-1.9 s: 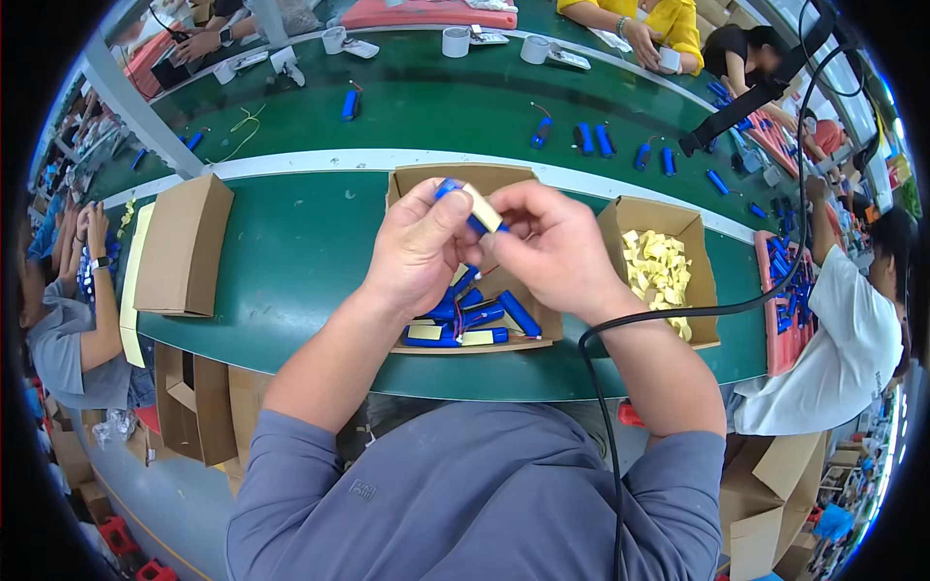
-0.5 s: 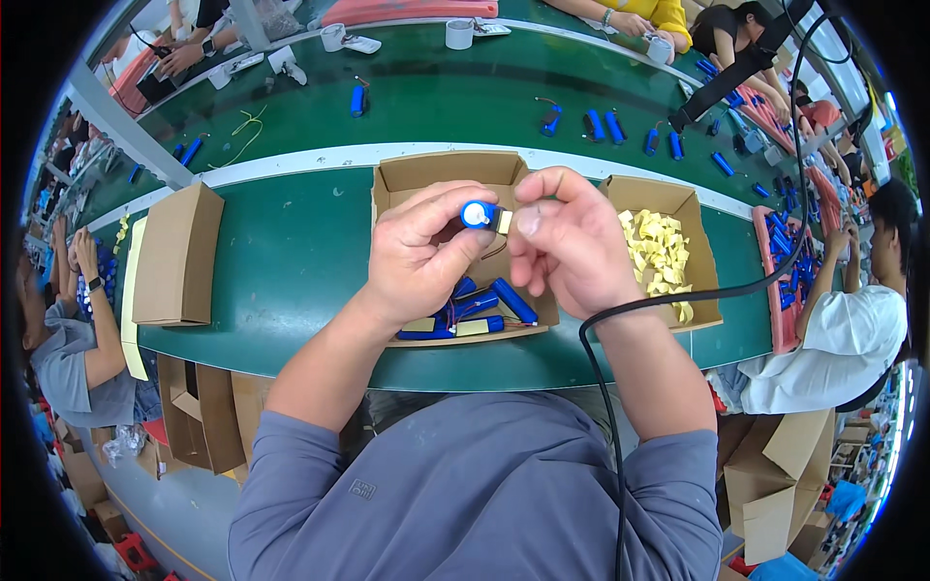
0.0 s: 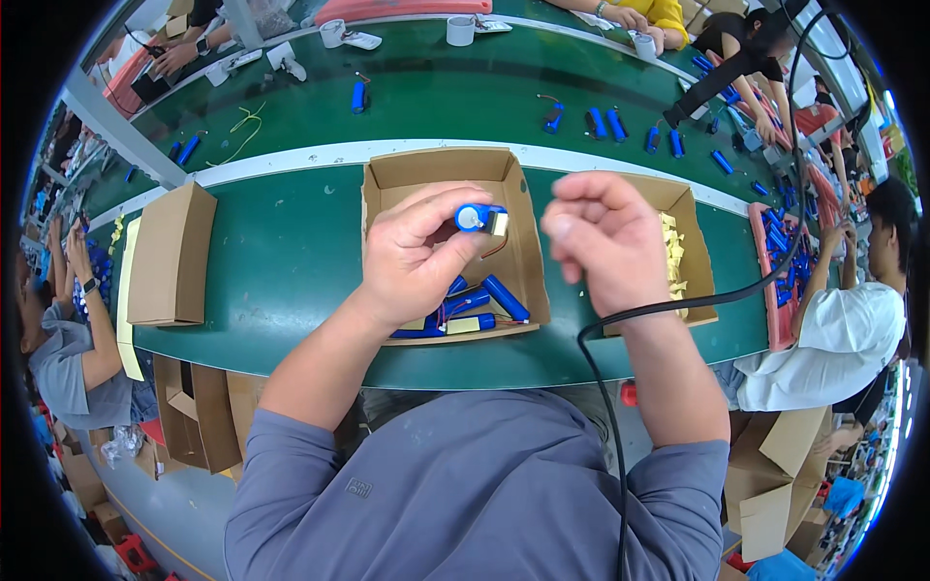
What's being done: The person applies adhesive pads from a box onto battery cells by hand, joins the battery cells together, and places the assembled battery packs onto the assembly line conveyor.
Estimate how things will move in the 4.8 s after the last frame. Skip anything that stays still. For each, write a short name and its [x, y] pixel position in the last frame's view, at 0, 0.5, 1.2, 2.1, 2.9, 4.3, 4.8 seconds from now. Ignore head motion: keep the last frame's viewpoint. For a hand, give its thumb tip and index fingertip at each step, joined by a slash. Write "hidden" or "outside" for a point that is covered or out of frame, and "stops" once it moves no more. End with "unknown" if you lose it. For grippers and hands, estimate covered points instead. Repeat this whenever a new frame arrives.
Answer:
blue battery cell: [477, 218] [469, 204] [494, 140] [549, 85] stops
blue battery cell: hidden hidden hidden hidden [473, 178] [516, 174] hidden
blue battery cell: hidden hidden hidden hidden [462, 189] [447, 172] [389, 184]
yellow backing strip: [500, 224] [572, 222] hidden hidden hidden hidden hidden
left hand: [478, 239]/[487, 200] [468, 227]/[471, 191] [419, 178]/[416, 151] [360, 163]/[389, 164] [361, 153]/[382, 156] [386, 183]/[410, 159] [360, 183]/[381, 164]
right hand: [554, 223]/[559, 195] [585, 214]/[584, 200] [496, 153]/[514, 117] [435, 287]/[415, 260] [472, 210]/[478, 195] [440, 212]/[460, 205] [415, 226]/[442, 222]

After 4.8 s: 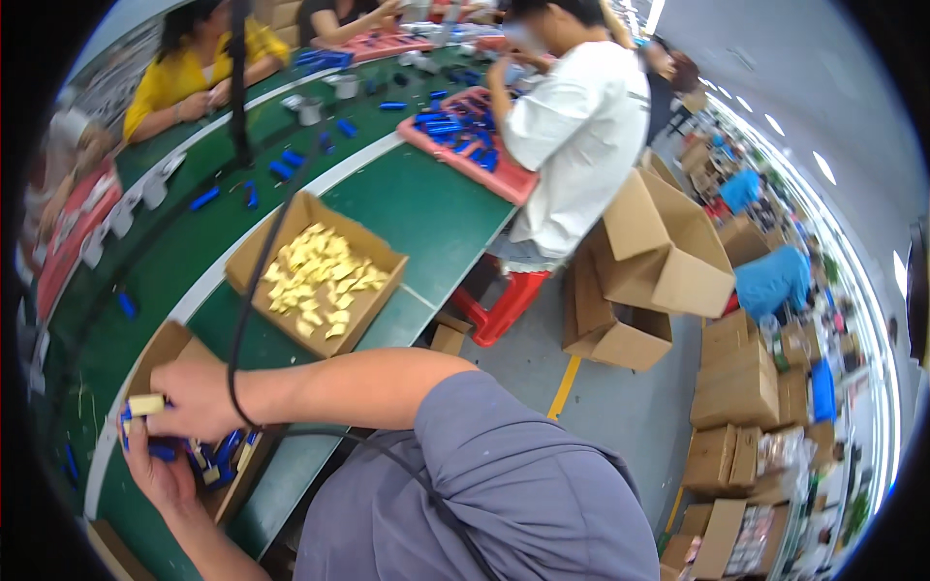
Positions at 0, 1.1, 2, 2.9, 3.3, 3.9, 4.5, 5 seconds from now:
blue battery cell: hidden [145, 418] [157, 417] [150, 413] [158, 345] [156, 264] stops
blue battery cell: [142, 408] [141, 430] [151, 426] [148, 427] [144, 416] [143, 408] [146, 423] [150, 424]
blue battery cell: hidden [168, 431] [172, 429] [159, 426] [160, 424] [163, 413] [173, 423] [177, 424]
yellow backing strip: hidden hidden hidden hidden [160, 399] [170, 381] [182, 391] hidden
left hand: [135, 420]/[136, 393] [187, 399]/[172, 386] [200, 404]/[187, 387] [172, 402]/[166, 378] [150, 386]/[156, 374] [179, 390]/[163, 368] [189, 402]/[178, 382] [193, 406]/[181, 384]
right hand: [164, 427]/[180, 405] [191, 380]/[188, 356] [203, 386]/[198, 368] [310, 236]/[310, 223] [194, 334]/[175, 302] [180, 383]/[186, 375] [182, 390]/[189, 386] [181, 393]/[190, 389]

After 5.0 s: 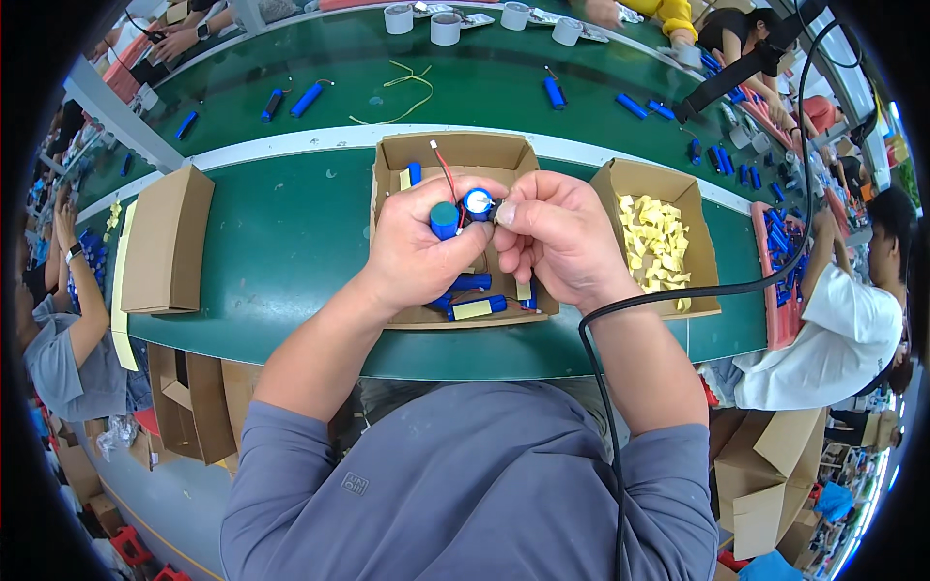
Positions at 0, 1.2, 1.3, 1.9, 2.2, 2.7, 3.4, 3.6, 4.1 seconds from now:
blue battery cell: [478, 203] [473, 199] [471, 197] [462, 191] [542, 89] [582, 79] stops
blue battery cell: hidden hidden hidden hidden [441, 221] [457, 189] [475, 198] stops
blue battery cell: [445, 219] [426, 209] [422, 214] [432, 216] [405, 197] [403, 195] [433, 218] stops
yellow backing strip: hidden [511, 211] [580, 202] hidden hidden hidden hidden hidden hidden
left hand: [485, 224]/[497, 196] [479, 222]/[485, 181] [475, 209]/[476, 165] [471, 190]/[472, 151] [431, 168]/[443, 131] [415, 153]/[439, 118] [478, 211]/[486, 176] [482, 218]/[490, 180] [485, 222]/[493, 188]
right hand: [502, 207]/[509, 213] [536, 211]/[534, 216] [600, 207]/[598, 214] [502, 221]/[499, 172] [533, 104]/[562, 73] [453, 212]/[457, 172] [505, 205]/[509, 187] [508, 205]/[513, 191] [510, 209]/[518, 196]

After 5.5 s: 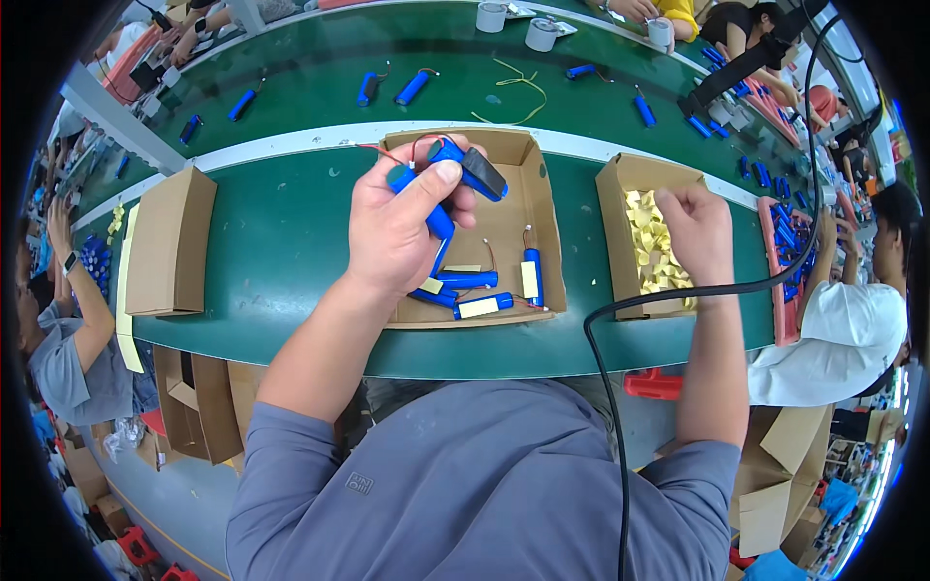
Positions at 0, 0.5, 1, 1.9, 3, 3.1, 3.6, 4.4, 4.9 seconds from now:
blue battery cell: [469, 168] [484, 198] [644, 108] stops
blue battery cell: [421, 202] [458, 209] [474, 198] [557, 233] [508, 211] [508, 209] [494, 185] [657, 108] [657, 108]
blue battery cell: [532, 276] [532, 276] [532, 276] [532, 276] [532, 276] [532, 276] [532, 276] [530, 246] [529, 228]
left hand: [448, 167]/[458, 144] [470, 184]/[472, 166] [393, 150]/[439, 131] [441, 195]/[453, 167] [496, 230]/[509, 203] [497, 230]/[511, 201] [473, 178]/[469, 156] [439, 152]/[449, 143] [501, 227]/[508, 195]
right hand: [669, 197]/[667, 197] [501, 227]/[504, 159] [471, 182]/[471, 150] [486, 223]/[504, 213] [533, 217]/[533, 190] [540, 213]/[538, 189] [610, 208]/[609, 178] [537, 270]/[529, 259] [530, 215]/[521, 203]

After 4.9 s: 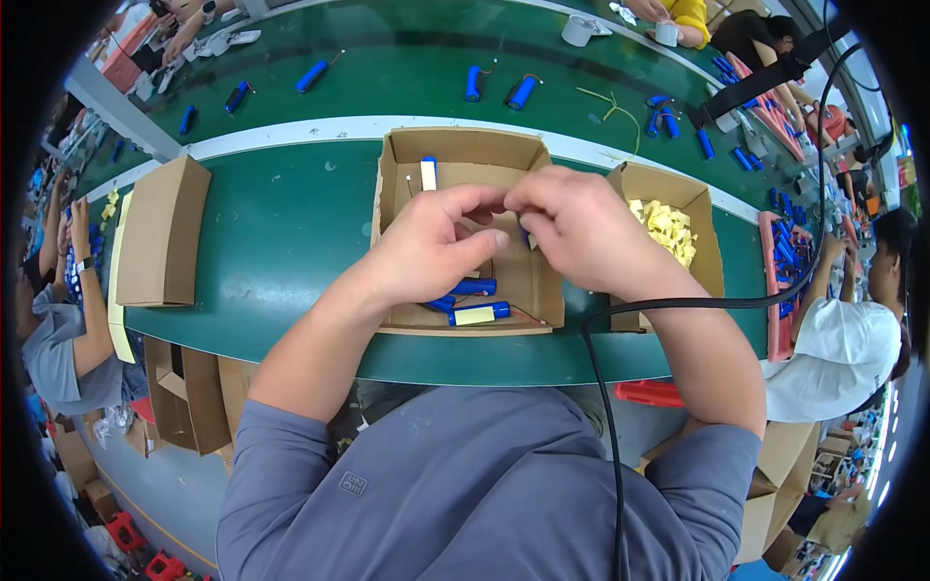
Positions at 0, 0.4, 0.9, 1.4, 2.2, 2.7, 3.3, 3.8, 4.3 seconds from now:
blue battery cell: [529, 235] [485, 211] [491, 200] [485, 196] [462, 206] [644, 120] stops
bunch of blue battery cells: [429, 274] [429, 274] [429, 274] [429, 274] [429, 274] [429, 274] [428, 266] [547, 149] [486, 171]
left hand: [501, 235]/[510, 202] [480, 196]/[490, 175] [486, 215]/[498, 177] [484, 213]/[493, 175] [455, 199]/[465, 166] [361, 127]/[386, 114] [381, 129]/[404, 132] [376, 125]/[395, 128] [492, 212]/[493, 175]
right hand: [532, 225]/[524, 211] [545, 175]/[547, 156] [512, 221]/[522, 199] [520, 219]/[523, 194] [523, 242]/[527, 178] [540, 176]/[549, 137] [466, 266]/[448, 238] [537, 192]/[538, 153] [489, 221]/[517, 171]

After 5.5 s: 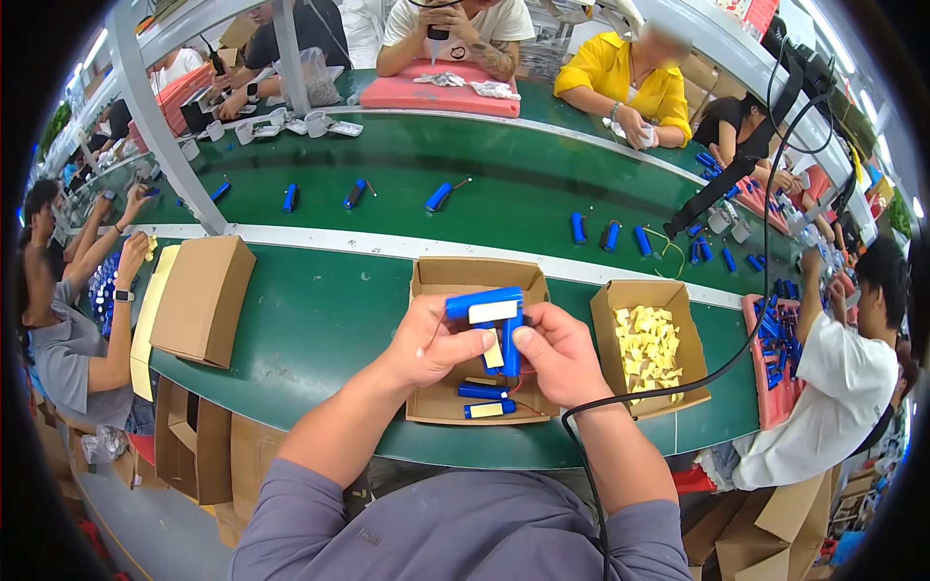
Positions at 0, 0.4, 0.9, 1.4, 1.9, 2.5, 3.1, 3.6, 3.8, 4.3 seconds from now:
bunch of blue battery cells: [490, 322] [478, 314] [450, 310] [470, 323] [477, 331] [489, 344] [480, 339] [454, 304] [459, 301] [440, 302]
blue battery cell: [511, 346] [488, 347] [519, 335] [502, 318] [495, 323] [504, 341] [501, 338] [481, 293] [484, 292] [567, 202]
left hand: [493, 337]/[506, 312] [470, 292]/[470, 300] [463, 304]/[467, 277] [501, 332]/[499, 308] [489, 338]/[496, 316] [495, 353]/[507, 334] [493, 353]/[504, 333] [459, 294]/[469, 275] [457, 291]/[469, 274] [478, 266]/[477, 267]
right hand: [516, 331]/[508, 323] [495, 336]/[494, 327] [515, 339]/[520, 324] [510, 336]/[516, 307] [518, 339]/[518, 330] [516, 344]/[516, 336] [528, 339]/[525, 327] [675, 319]/[674, 316] [609, 312]/[612, 293] [590, 217]/[602, 187]

